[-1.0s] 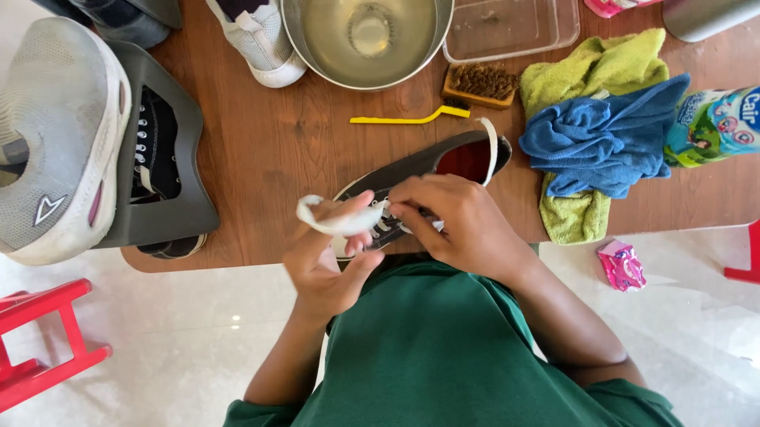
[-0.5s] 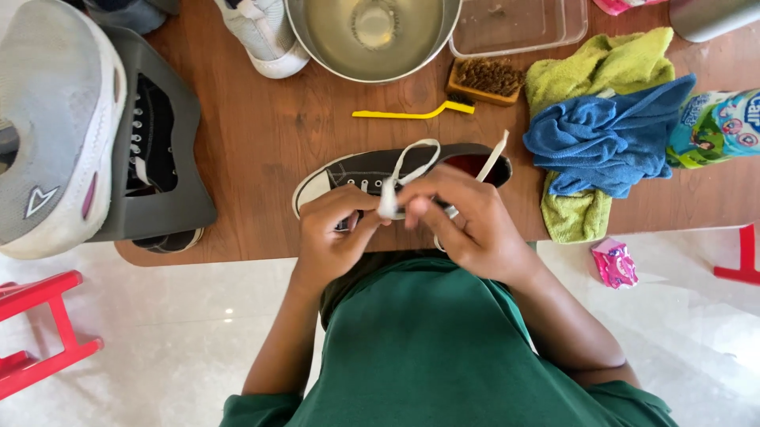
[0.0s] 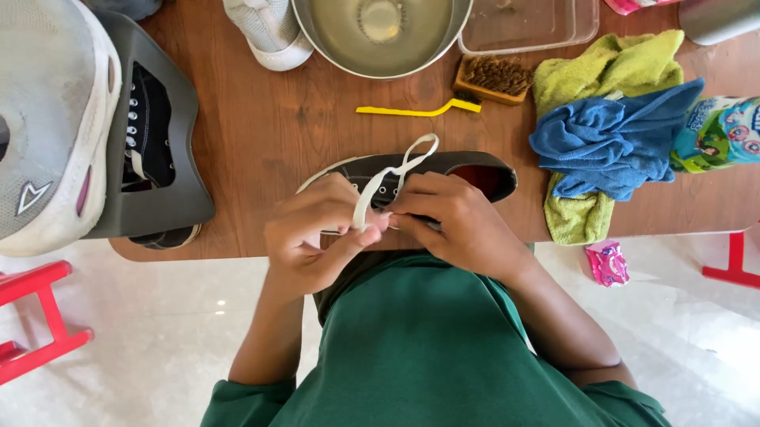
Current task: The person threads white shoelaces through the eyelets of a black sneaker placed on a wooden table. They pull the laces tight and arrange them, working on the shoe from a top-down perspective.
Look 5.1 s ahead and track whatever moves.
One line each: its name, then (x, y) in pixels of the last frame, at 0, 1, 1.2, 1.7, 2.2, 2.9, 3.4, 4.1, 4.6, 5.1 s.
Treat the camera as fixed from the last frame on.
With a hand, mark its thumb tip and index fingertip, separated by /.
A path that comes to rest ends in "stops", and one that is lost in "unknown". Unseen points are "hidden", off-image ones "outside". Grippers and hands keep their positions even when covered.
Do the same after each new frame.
white shoelace: (382, 180) (391, 143) (394, 145) (391, 146) (386, 148) (388, 153) (390, 171) (392, 173) (397, 163) (395, 229)
left hand: (382, 236)/(376, 235) (336, 171)/(351, 169) (329, 167)/(336, 148) (358, 194)/(354, 188) (348, 194)/(337, 184) (354, 195)/(338, 190) (347, 198)/(334, 191) (339, 207)/(364, 195) (351, 208)/(365, 197) (363, 208)/(364, 194)
right hand: (384, 220)/(386, 221) (394, 217)/(397, 212) (402, 217)/(400, 215) (405, 217)/(394, 207) (370, 195)/(373, 195) (372, 198)/(379, 201) (383, 228)/(416, 255) (395, 239)/(415, 263) (378, 209)/(386, 204) (473, 317)/(488, 327)

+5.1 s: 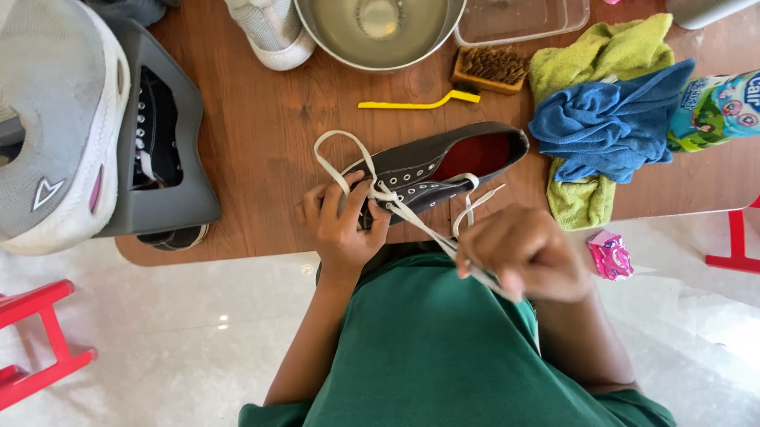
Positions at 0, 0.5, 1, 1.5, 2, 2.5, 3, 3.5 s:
white shoelace: (406, 211) (387, 186) (388, 177) (399, 226) (407, 201) (491, 206) (498, 203) (492, 182)
left hand: (370, 200)/(371, 186) (367, 203)/(381, 178) (369, 201)/(364, 170) (367, 200)/(359, 175) (369, 203)/(360, 176) (369, 198)/(367, 187) (378, 208)/(389, 196) (385, 207)/(393, 193)
right hand: (488, 290)/(502, 303) (391, 214)/(398, 207) (381, 205)/(383, 218) (427, 236)/(428, 221) (385, 189)/(387, 194) (601, 147)/(590, 160) (533, 177)/(561, 177) (482, 147)/(504, 163)

